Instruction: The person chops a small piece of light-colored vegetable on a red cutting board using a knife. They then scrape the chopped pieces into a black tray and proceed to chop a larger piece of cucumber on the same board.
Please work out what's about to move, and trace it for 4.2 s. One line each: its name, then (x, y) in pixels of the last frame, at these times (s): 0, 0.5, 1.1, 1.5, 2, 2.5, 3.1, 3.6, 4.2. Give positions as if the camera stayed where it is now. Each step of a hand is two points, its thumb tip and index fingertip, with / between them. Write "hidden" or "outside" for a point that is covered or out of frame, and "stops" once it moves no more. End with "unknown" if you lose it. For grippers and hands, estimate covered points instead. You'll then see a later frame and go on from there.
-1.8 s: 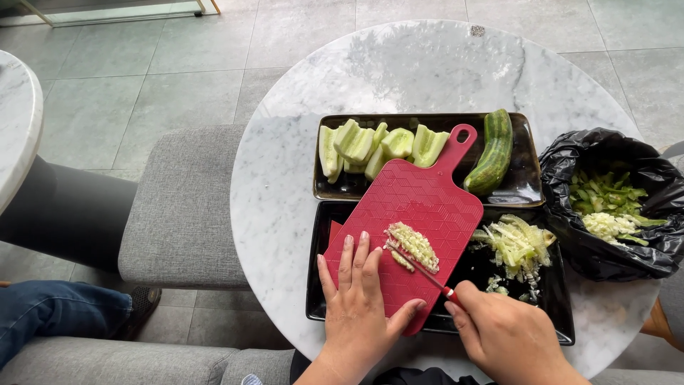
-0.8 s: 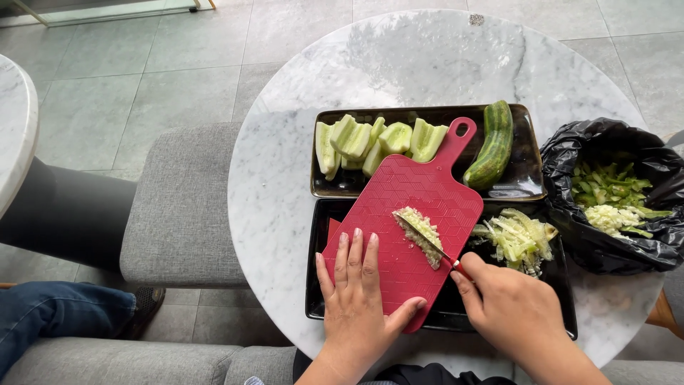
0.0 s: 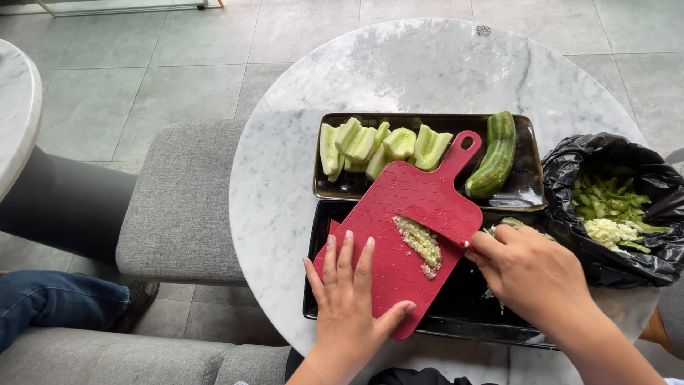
red cutting board: (402, 237) (411, 240) (413, 256) (423, 272) (434, 274) (436, 277) (436, 276) (440, 277) (441, 277)
red-handled knife: (457, 242) (435, 220) (445, 306) (427, 325) (467, 331) (481, 338) (495, 337) (516, 347) (502, 347)
pile of minced pale vegetable: (420, 243) (416, 251) (435, 272) (446, 287) (467, 289) (477, 293) (468, 290) stops
left hand: (414, 303)/(370, 241) (350, 242)/(342, 221) (366, 252)/(356, 244) (373, 269)/(362, 276) (382, 277)/(376, 282) (384, 282)/(379, 286) (384, 287)/(372, 245) (387, 290)/(374, 244) (387, 293)/(376, 245)
right hand: (473, 254)/(485, 251) (474, 221)/(441, 203) (451, 332)/(450, 289) (432, 346)/(432, 317) (474, 355)/(477, 325) (489, 366)/(492, 334) (502, 366)/(507, 337) (522, 376)/(530, 347) (508, 375)/(513, 343)

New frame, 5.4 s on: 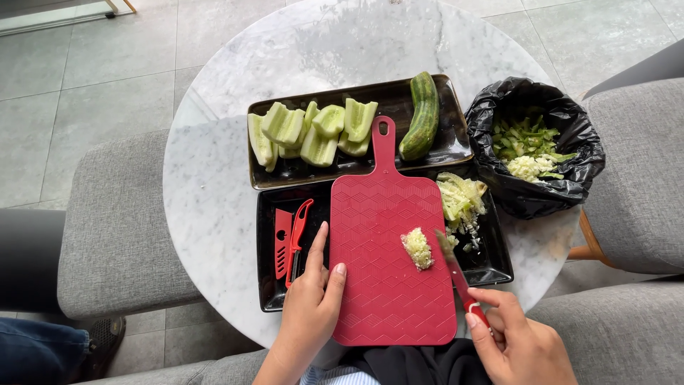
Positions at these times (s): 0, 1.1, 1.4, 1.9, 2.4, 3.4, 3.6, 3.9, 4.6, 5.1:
red-handled knife: (464, 293) (471, 297) (484, 303) (501, 322) (457, 284) (446, 276) (456, 277) (470, 286) (450, 279) (455, 277)
right hand: (476, 320)/(475, 291) (480, 318)/(479, 295) (495, 323)/(496, 298) (516, 341)/(509, 318) (468, 307)/(465, 280) (453, 296)/(454, 270) (464, 295)/(465, 272) (480, 301)/(482, 274) (457, 301)/(451, 260) (461, 298)/(460, 259)

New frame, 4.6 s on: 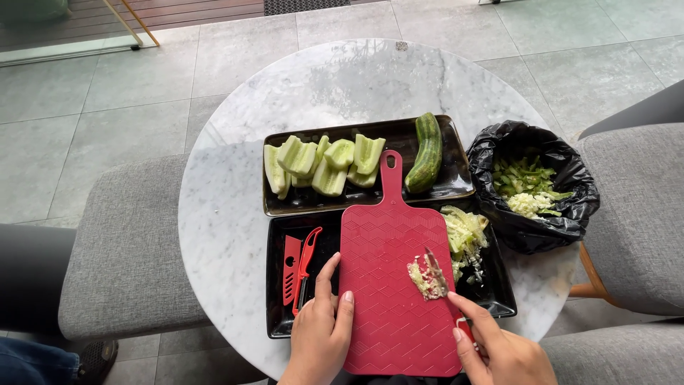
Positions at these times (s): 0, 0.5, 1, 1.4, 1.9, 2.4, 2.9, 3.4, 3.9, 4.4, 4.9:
red-handled knife: (454, 310) (459, 308) (467, 308) (469, 313) (473, 317) (467, 321) (453, 319) (459, 324) (450, 302) (464, 322) (483, 311)
right hand: (461, 333)/(455, 291) (465, 330)/(464, 290) (475, 331)/(473, 291) (477, 336)/(475, 296) (481, 342)/(478, 301) (474, 346)/(471, 305) (459, 343)/(454, 302) (466, 349)/(461, 307) (454, 322)/(450, 284) (473, 348)/(467, 306) (491, 339)/(489, 300)

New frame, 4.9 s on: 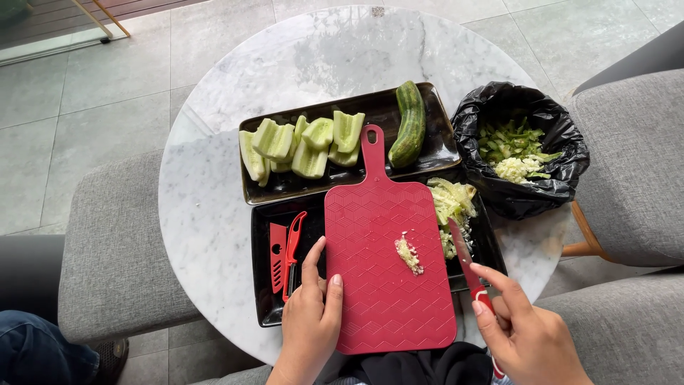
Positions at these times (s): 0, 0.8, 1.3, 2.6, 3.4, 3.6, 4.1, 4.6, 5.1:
red-handled knife: (473, 281) (457, 283) (455, 290) (448, 281) (450, 279) (461, 274) (455, 275) (446, 283) (441, 289)
pile of minced pale vegetable: (408, 253) (425, 247) (418, 251) (419, 252) (419, 251) (420, 250) (420, 250) (431, 248) (430, 243)
right hand: (483, 308)/(479, 270) (464, 309)/(463, 265) (462, 316)/(460, 260) (453, 308)/(446, 259) (454, 303)/(445, 254) (464, 300)/(460, 249) (457, 302)/(455, 251) (449, 308)/(445, 259) (443, 313)/(440, 269)

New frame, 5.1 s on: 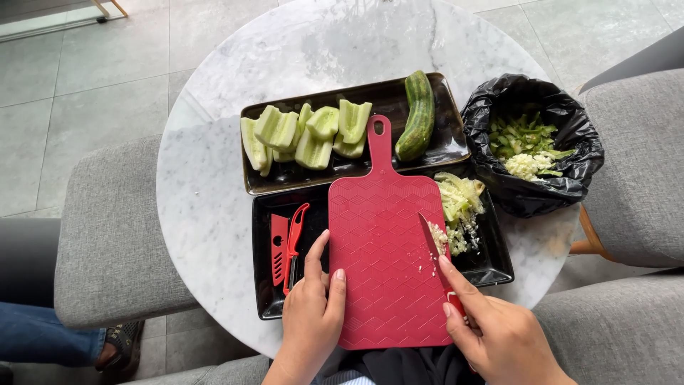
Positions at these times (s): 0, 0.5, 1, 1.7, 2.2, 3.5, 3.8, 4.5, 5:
red cutting board: (388, 243) (389, 243) (390, 242) (389, 244) (389, 243) (393, 232) (386, 223) (371, 220) (409, 220)
red-handled knife: (448, 286) (458, 301) (431, 304) (427, 268) (474, 280) (467, 276) (475, 281) (513, 253) (488, 255)
left hand: (337, 275)/(326, 233) (338, 275)/(326, 233) (338, 275)/(326, 233) (338, 275)/(326, 233) (338, 274)/(327, 232) (347, 289)/(320, 243) (345, 280)/(319, 236) (331, 279)/(302, 234) (358, 277)/(335, 228)
right hand: (449, 311)/(448, 266) (469, 328)/(454, 282) (445, 331)/(426, 286) (433, 291)/(425, 249) (479, 301)/(480, 254) (473, 296)/(466, 238) (484, 305)/(474, 240) (532, 275)/(540, 269) (515, 255)/(509, 258)

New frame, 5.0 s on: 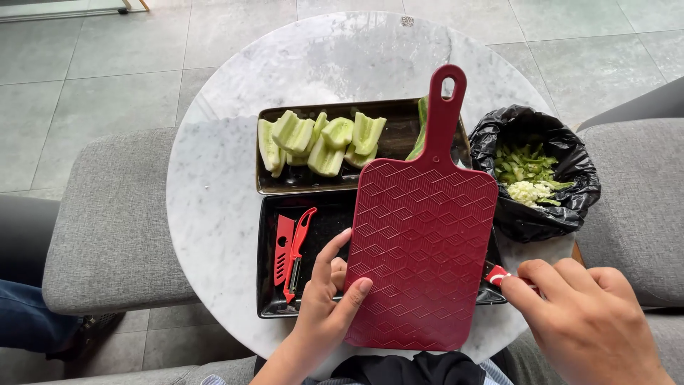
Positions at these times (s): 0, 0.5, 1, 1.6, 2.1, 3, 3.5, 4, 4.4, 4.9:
red cutting board: (421, 232) (393, 224) (391, 224) (389, 222) (388, 224) (386, 226) (390, 228) (381, 231) (376, 234) (367, 249)
red-handled knife: (494, 274) (556, 295) (507, 243) (484, 293) (478, 306) (504, 317) (499, 309) (473, 305) (480, 305) (484, 294)
left hand: (366, 283)/(347, 233) (346, 273)/(327, 227) (345, 282)/(325, 237) (344, 282)/(322, 238) (344, 282)/(322, 237) (343, 283)/(321, 238) (346, 282)/(325, 237) (340, 276)/(319, 232) (335, 271)/(315, 228) (326, 280)/(301, 236)
right hand: (519, 276)/(513, 279) (577, 312)/(578, 310) (538, 270)/(529, 227) (507, 319)/(489, 277) (497, 335)/(489, 291) (535, 352)/(516, 303) (520, 340)/(511, 297) (486, 336)/(481, 298) (494, 339)/(489, 299) (498, 329)/(495, 288)

